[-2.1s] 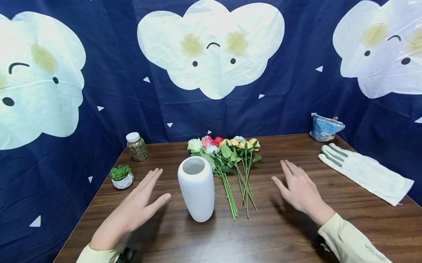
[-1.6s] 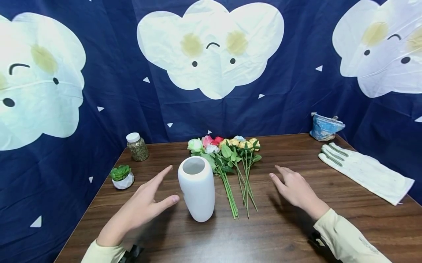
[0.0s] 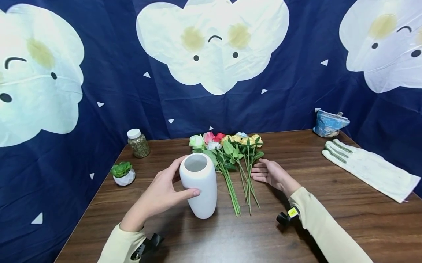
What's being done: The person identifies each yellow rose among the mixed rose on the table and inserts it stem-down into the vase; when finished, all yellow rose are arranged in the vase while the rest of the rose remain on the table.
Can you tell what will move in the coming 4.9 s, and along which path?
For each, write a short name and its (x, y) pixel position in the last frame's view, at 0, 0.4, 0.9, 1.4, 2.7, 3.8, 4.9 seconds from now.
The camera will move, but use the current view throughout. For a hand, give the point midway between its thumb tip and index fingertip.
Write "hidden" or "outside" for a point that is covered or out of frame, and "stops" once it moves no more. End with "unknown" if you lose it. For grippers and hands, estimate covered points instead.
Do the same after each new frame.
yellow rose: (252, 162) (252, 162) (252, 163) (252, 163) (255, 151) (247, 148) (249, 142)
yellow rose: (249, 169) (249, 169) (249, 169) (249, 169) (252, 165) (253, 172) (255, 190)
right hand: (252, 164) (248, 164) (243, 167) (244, 169) (247, 162) (242, 159) (242, 154)

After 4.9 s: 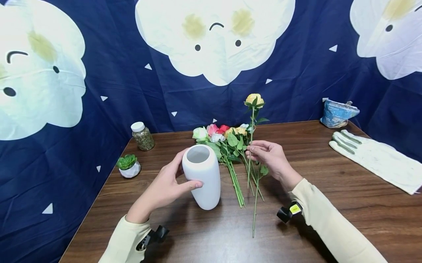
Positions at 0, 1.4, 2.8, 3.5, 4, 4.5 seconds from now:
yellow rose: (252, 134) (298, 116) (301, 112) stops
right hand: (245, 147) (276, 123) (285, 115) stops

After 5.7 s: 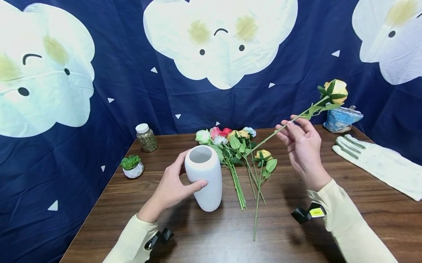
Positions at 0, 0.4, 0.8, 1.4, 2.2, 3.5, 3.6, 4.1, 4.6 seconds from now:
yellow rose: (301, 115) (298, 114) (289, 113) (275, 103) (259, 101) (213, 103) (207, 104) (192, 140) (194, 139)
right hand: (285, 119) (280, 120) (271, 118) (257, 109) (239, 111) (198, 123) (194, 127) (199, 145) (273, 120)

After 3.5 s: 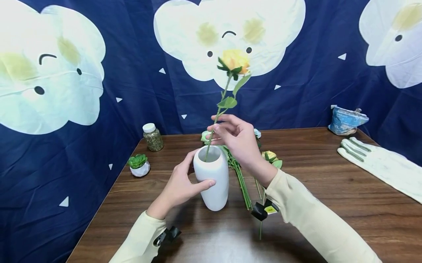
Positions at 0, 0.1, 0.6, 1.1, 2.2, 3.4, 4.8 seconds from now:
yellow rose: (221, 104) (215, 105) (200, 139) stops
yellow rose: (265, 186) (265, 186) (265, 186) (265, 186) (265, 186) (265, 184) (301, 145)
right hand: (207, 124) (203, 127) (208, 145) (281, 121) (267, 178) (256, 189) (282, 151)

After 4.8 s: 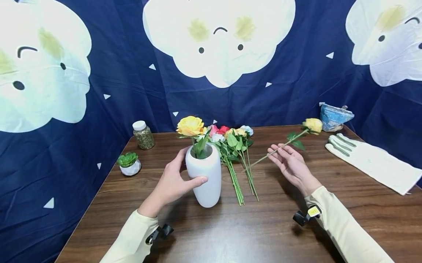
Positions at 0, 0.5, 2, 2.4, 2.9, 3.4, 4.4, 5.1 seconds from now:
yellow rose: (291, 141) (307, 122) (304, 100) (288, 102) (274, 105) (271, 104) (236, 92) (219, 105)
right hand: (273, 147) (290, 123) (280, 105) (262, 110) (251, 113) (242, 117) (215, 112) (202, 130)

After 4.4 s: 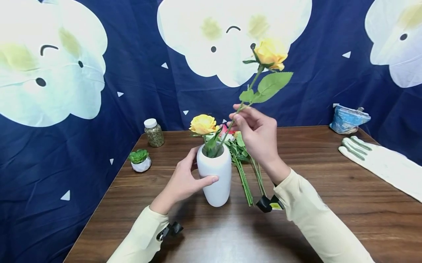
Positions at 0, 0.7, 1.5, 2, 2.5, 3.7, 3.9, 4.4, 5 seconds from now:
yellow rose: (249, 91) (231, 104) (213, 107) (227, 120) (218, 126) stops
right hand: (228, 111) (214, 128) (207, 134) (219, 143) (269, 131) (252, 157) (250, 159) (250, 162) (247, 163)

